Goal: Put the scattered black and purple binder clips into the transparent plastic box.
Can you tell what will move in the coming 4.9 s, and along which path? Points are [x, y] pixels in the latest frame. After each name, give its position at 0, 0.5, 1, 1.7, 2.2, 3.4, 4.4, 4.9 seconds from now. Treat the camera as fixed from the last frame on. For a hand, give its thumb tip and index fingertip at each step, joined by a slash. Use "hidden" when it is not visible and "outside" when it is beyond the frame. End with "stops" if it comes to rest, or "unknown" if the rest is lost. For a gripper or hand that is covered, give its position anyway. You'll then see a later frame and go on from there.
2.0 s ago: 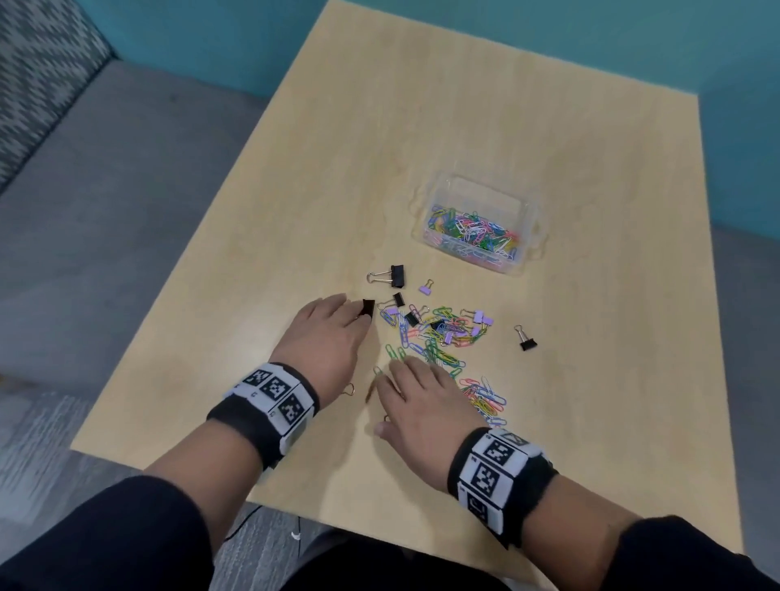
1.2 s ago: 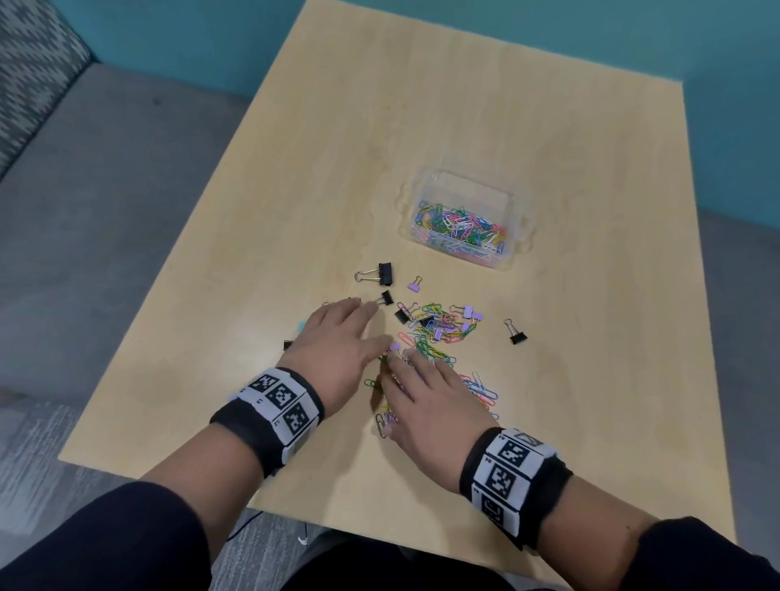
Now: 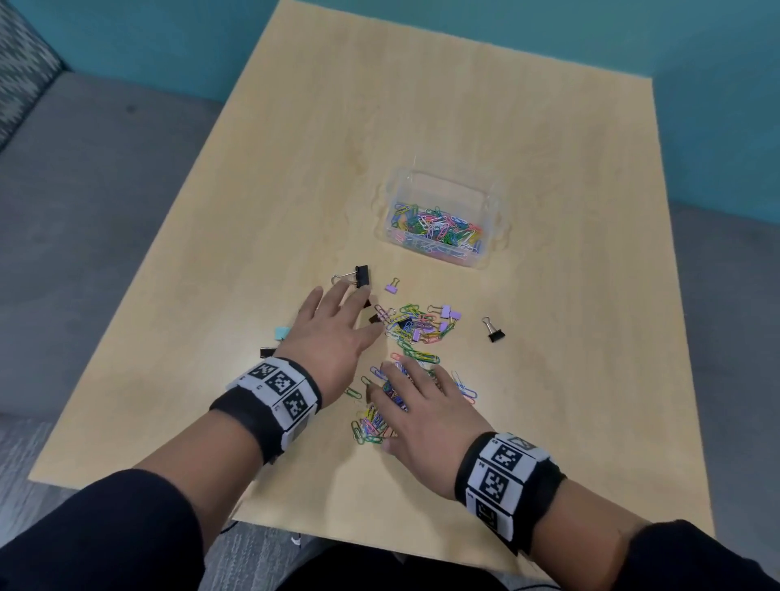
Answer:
bunch of colorful paper clips: [390, 396] [390, 400] [387, 404] [395, 408] [406, 410] [405, 414] [420, 410] [409, 417]
small black binder clip: [374, 319] [359, 321] [343, 322] stops
small purple binder clip: [416, 334] [416, 334] [416, 334] [416, 334] [416, 334] [430, 347] [506, 338] [506, 341]
left hand: [349, 348]/[385, 315] [349, 347]/[374, 318] [358, 392]/[376, 360] [393, 370]/[393, 338] [396, 389]/[399, 352] [401, 385]/[391, 365] [393, 366]/[397, 336] [419, 348]/[428, 313]
right hand: [383, 442]/[381, 386] [385, 444]/[385, 396] [411, 429]/[411, 386] [414, 408]/[420, 371] [420, 402]/[431, 369] [420, 424]/[421, 374] [463, 390]/[472, 350] [431, 388]/[432, 343]

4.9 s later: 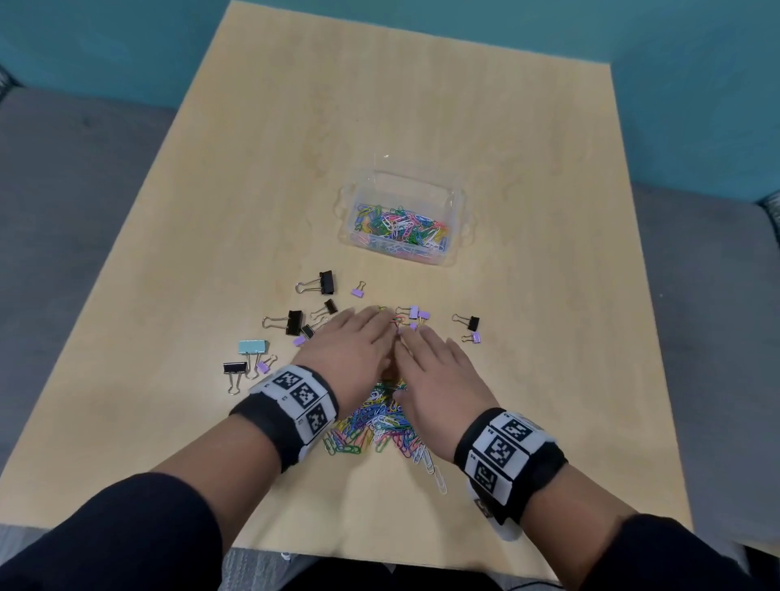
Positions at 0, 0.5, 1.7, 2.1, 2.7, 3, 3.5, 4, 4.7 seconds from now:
bunch of colorful paper clips: [380, 423] [386, 412] [384, 403] [389, 405] [387, 401] [387, 386] [390, 395] [398, 395] [406, 207]
left hand: [386, 352]/[395, 315] [377, 362]/[377, 325] [360, 403]/[337, 369] [379, 398]/[364, 352] [376, 426]/[380, 370] [347, 416]/[361, 402] [346, 421]/[363, 405] [345, 416]/[363, 408] [386, 212]/[395, 204]
right hand: [401, 392]/[401, 346] [418, 400]/[415, 361] [412, 450]/[415, 400] [399, 438]/[407, 381] [392, 438]/[392, 380] [424, 430]/[404, 399] [419, 404]/[420, 406] [426, 398]/[431, 399] [422, 210]/[430, 209]

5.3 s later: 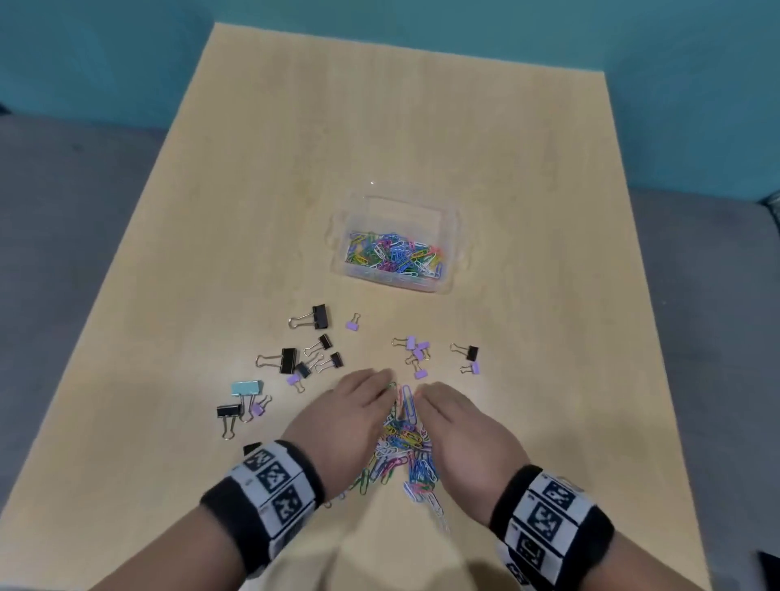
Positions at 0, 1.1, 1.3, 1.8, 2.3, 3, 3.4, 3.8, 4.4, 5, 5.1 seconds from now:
bunch of colorful paper clips: [402, 441] [392, 438] [394, 443] [396, 434] [400, 240] [404, 445] [388, 439] [393, 443] [392, 434] stops
left hand: [374, 423]/[389, 393] [346, 450]/[360, 439] [349, 454]/[362, 446] [370, 438]/[372, 429] [384, 235]/[387, 233] [387, 435]/[390, 409] [347, 511]/[340, 527] [368, 508]/[346, 421] [354, 439]/[364, 435] [370, 428]/[368, 430] [372, 427]/[368, 432]
right hand: [447, 453]/[421, 407] [425, 447]/[418, 439] [421, 434]/[423, 437] [426, 441]/[432, 440] [426, 249]/[429, 247] [429, 450]/[413, 410] [441, 528]/[435, 533] [430, 502]/[447, 426] [433, 444]/[413, 430] [417, 433]/[429, 441] [420, 431]/[432, 435]

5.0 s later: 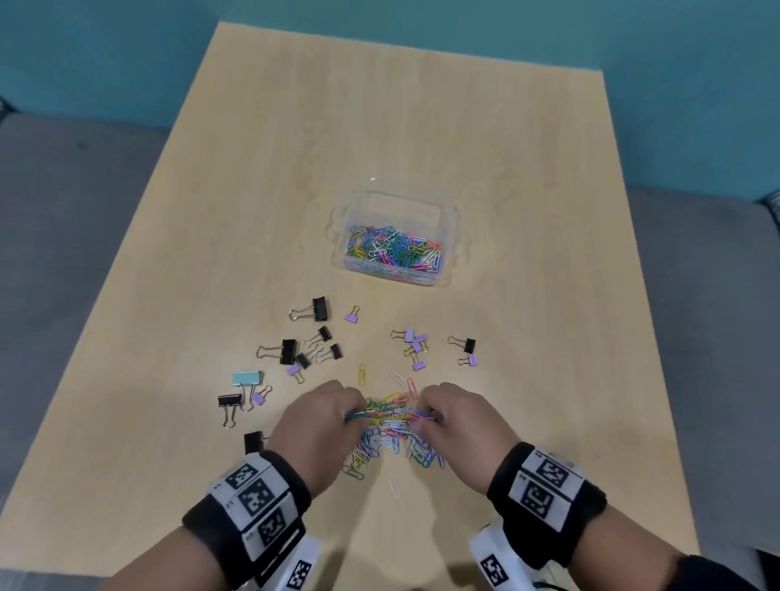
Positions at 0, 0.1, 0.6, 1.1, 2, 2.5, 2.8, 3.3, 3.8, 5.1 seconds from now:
bunch of colorful paper clips: [390, 420] [388, 414] [400, 224] [391, 429] [383, 413] [390, 428] [388, 428] [382, 313] [389, 430] [386, 416]
left hand: [368, 415]/[366, 417] [369, 413]/[366, 417] [387, 229]/[384, 230] [367, 405]/[369, 378] [366, 436]/[369, 409] [343, 438]/[360, 435] [363, 426]/[365, 431] [367, 324]/[359, 319] [379, 233]/[382, 221] [374, 421]/[375, 411]
right hand: [413, 420]/[426, 427] [416, 418]/[428, 421] [420, 237]/[429, 239] [427, 418]/[414, 399] [404, 430]/[394, 406] [426, 436]/[409, 430] [408, 429]/[414, 434] [428, 331]/[438, 330] [429, 240]/[436, 234] [400, 419]/[397, 409]

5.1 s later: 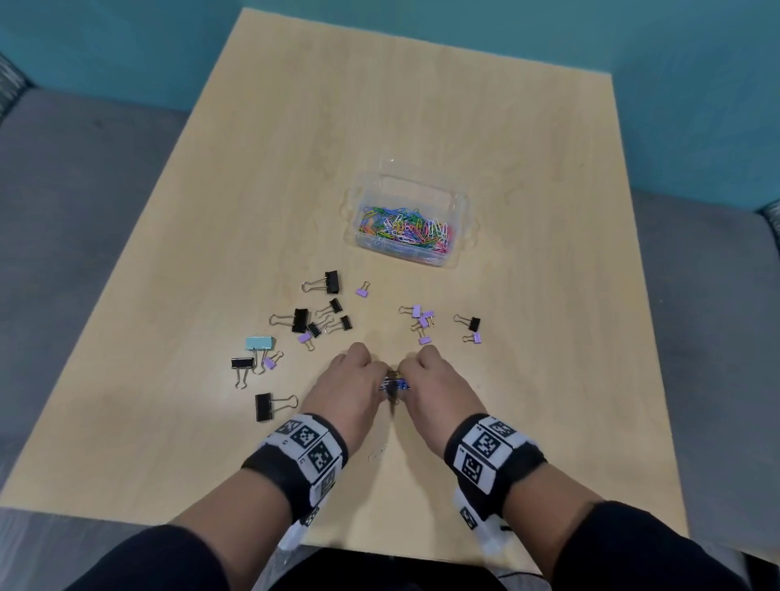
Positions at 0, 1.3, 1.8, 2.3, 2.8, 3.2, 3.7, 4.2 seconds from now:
bunch of colorful paper clips: [392, 385] [413, 210] [393, 391] [390, 393] [391, 381] [391, 394] [394, 392] [404, 368]
left hand: [380, 390]/[381, 381] [389, 211]/[391, 209] [362, 421]/[339, 394] [367, 419]/[354, 390] [377, 394]/[380, 373] [371, 394]/[369, 394] [377, 395]/[376, 397] [376, 361]/[375, 360]
right hand: [406, 389]/[404, 380] [444, 220]/[448, 215] [450, 413]/[461, 404] [430, 419]/[434, 408] [410, 394]/[403, 374] [432, 419]/[418, 399] [423, 394]/[424, 401] [441, 359]/[439, 360]

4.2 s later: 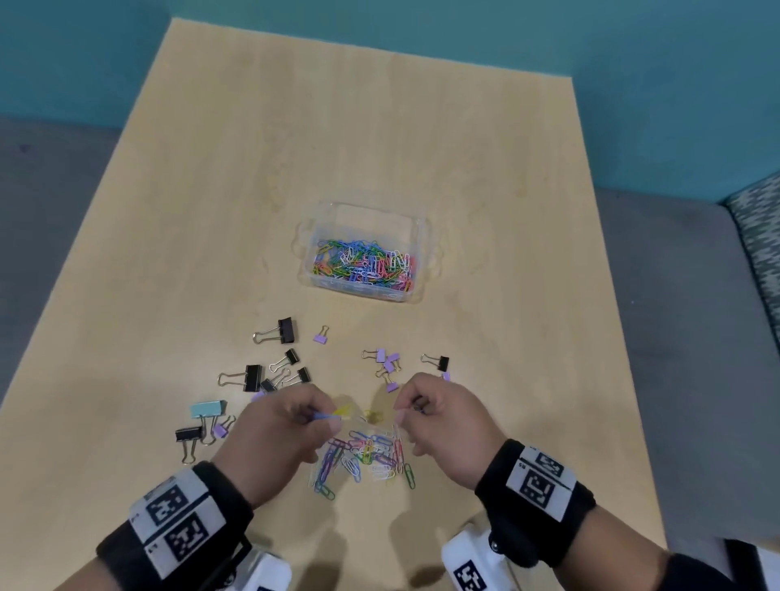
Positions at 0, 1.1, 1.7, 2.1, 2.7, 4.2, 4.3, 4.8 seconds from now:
bunch of colorful paper clips: [363, 433] [356, 454] [352, 465] [353, 447] [360, 447] [365, 448] [360, 446] [363, 441]
left hand: [332, 426]/[329, 429] [313, 467]/[324, 437] [325, 514]/[324, 442] [345, 452]/[351, 439] [330, 446]/[335, 456] [366, 516]/[335, 447] [365, 492]/[343, 445] [343, 439]/[342, 435]
right hand: [404, 417]/[402, 419] [392, 474]/[379, 443] [400, 501]/[397, 442] [372, 450]/[363, 438] [384, 441]/[388, 448] [375, 505]/[381, 428] [367, 480]/[366, 429] [382, 442]/[382, 443]

